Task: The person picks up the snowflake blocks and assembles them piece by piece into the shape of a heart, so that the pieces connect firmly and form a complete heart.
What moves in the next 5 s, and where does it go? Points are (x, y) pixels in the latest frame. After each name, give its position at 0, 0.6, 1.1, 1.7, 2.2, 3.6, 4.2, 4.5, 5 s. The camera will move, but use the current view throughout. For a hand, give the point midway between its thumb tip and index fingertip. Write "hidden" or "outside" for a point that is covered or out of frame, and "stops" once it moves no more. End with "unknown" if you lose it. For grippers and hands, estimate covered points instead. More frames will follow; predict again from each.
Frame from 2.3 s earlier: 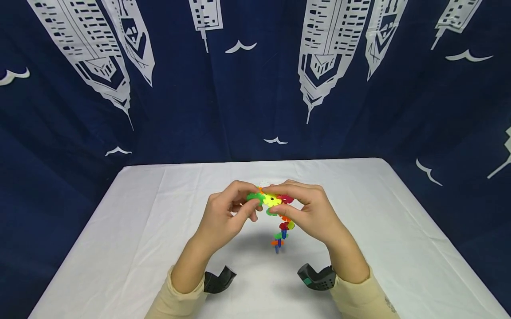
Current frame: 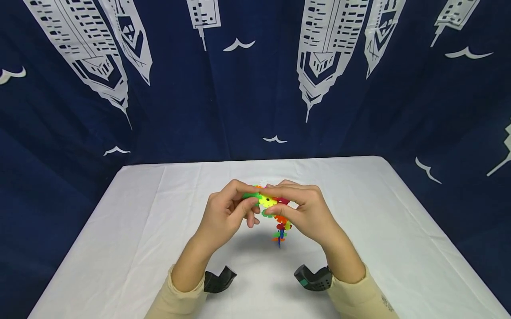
multicolored snowflake block chain: (283, 220) (276, 214) (287, 219) (290, 208) (289, 207) (282, 219) stops
pale yellow snowflake block: (267, 201) (275, 194) (274, 195) (271, 195) (269, 197) (267, 200) stops
right hand: (269, 205) (276, 197) (274, 198) (271, 197) (269, 198) (271, 202) (268, 209) (267, 207) (270, 204)

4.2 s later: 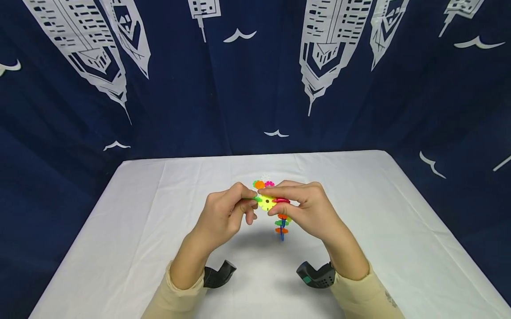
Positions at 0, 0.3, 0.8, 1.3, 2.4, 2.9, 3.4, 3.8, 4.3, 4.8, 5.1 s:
multicolored snowflake block chain: (283, 217) (284, 217) (282, 217) (285, 214) (290, 213) stops
green snowflake block: (257, 198) (256, 194) (247, 195) (253, 195) (254, 194) (253, 212) (252, 217) stops
lime-yellow snowflake block: hidden hidden hidden hidden hidden (245, 192) (245, 194) (239, 192) (246, 176) (258, 185) (260, 189)
pale yellow snowflake block: (267, 202) (265, 200) (268, 199) (272, 194) (274, 191) (278, 187) (277, 187) (276, 188) (277, 186) (275, 189) (276, 192)
left hand: (260, 199) (259, 197) (262, 197) (263, 193) (264, 190) (262, 209) (252, 192) (248, 192) (257, 174) (265, 185) (269, 190)
right hand: (270, 205) (269, 204) (272, 200) (275, 196) (278, 193) (281, 189) (281, 188) (279, 190) (281, 188) (278, 191) (279, 194)

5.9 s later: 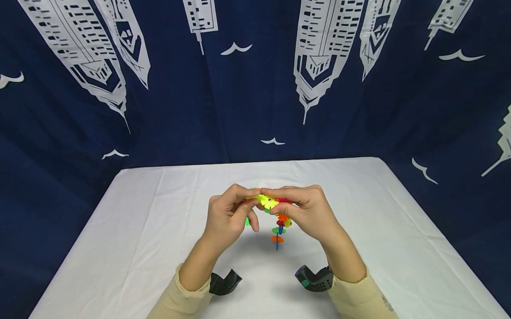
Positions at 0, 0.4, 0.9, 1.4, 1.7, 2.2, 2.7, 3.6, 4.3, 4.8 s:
lime-yellow snowflake block: (255, 197) (253, 195) (253, 194) (252, 193) (252, 193) (249, 192) (241, 220) hidden hidden hidden
pale yellow snowflake block: (269, 201) (269, 201) (271, 198) (269, 199) (269, 200) (270, 195) (271, 194) (259, 194) (258, 195) (254, 193)
left hand: (265, 199) (263, 198) (261, 196) (260, 196) (260, 195) (256, 192) (251, 217) (268, 193) (264, 192) (260, 191)

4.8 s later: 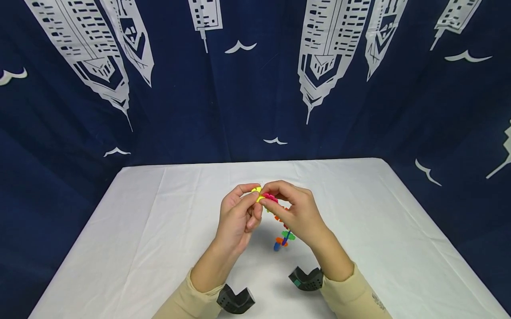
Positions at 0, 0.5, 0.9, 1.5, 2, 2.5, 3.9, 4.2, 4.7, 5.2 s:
multicolored snowflake block chain: (279, 220) (288, 210) (288, 207) (284, 209) (285, 212) (283, 215) (284, 209) stops
pale yellow snowflake block: (258, 193) (235, 180) (257, 188) (260, 193) (259, 194) (260, 197) (257, 191) stops
left hand: (264, 191) (245, 179) (263, 185) stops
right hand: (266, 199) (280, 192) (281, 182) (276, 190) (277, 192) (275, 199) (281, 187) (281, 187) (283, 187) (280, 190)

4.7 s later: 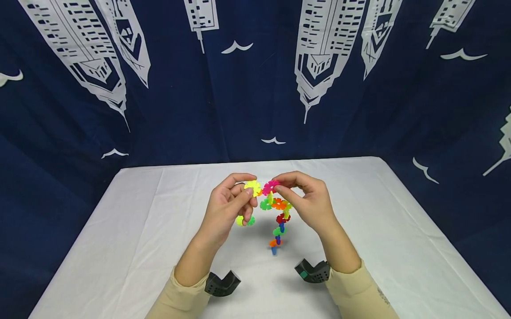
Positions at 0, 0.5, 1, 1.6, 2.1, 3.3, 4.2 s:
pale yellow snowflake block: (252, 189) (253, 191) (253, 191) (255, 192) (247, 200) (256, 196) (256, 198)
left hand: (260, 185) (261, 188) (262, 189) (265, 190) (267, 198) (264, 192) (261, 192)
right hand: (280, 186) (278, 190) (276, 192) (274, 194) (270, 196) (273, 193) (267, 197)

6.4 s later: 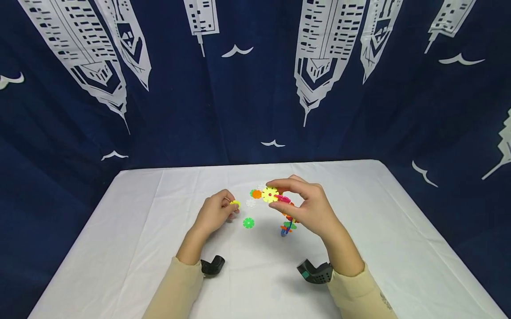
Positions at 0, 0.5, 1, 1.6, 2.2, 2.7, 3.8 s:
lime-yellow snowflake block: (235, 205) (242, 187) (253, 196) (256, 201) (256, 194) (263, 191) (268, 187)
pale yellow snowflake block: (270, 195) (270, 195) (267, 200) (267, 205) (270, 196) (276, 192) (281, 189)
left hand: (243, 206) (251, 188) (260, 198) (263, 206) (262, 196) (260, 191) (254, 223)
right hand: (274, 197) (274, 197) (272, 201) (270, 208) (273, 198) (272, 193) (277, 187)

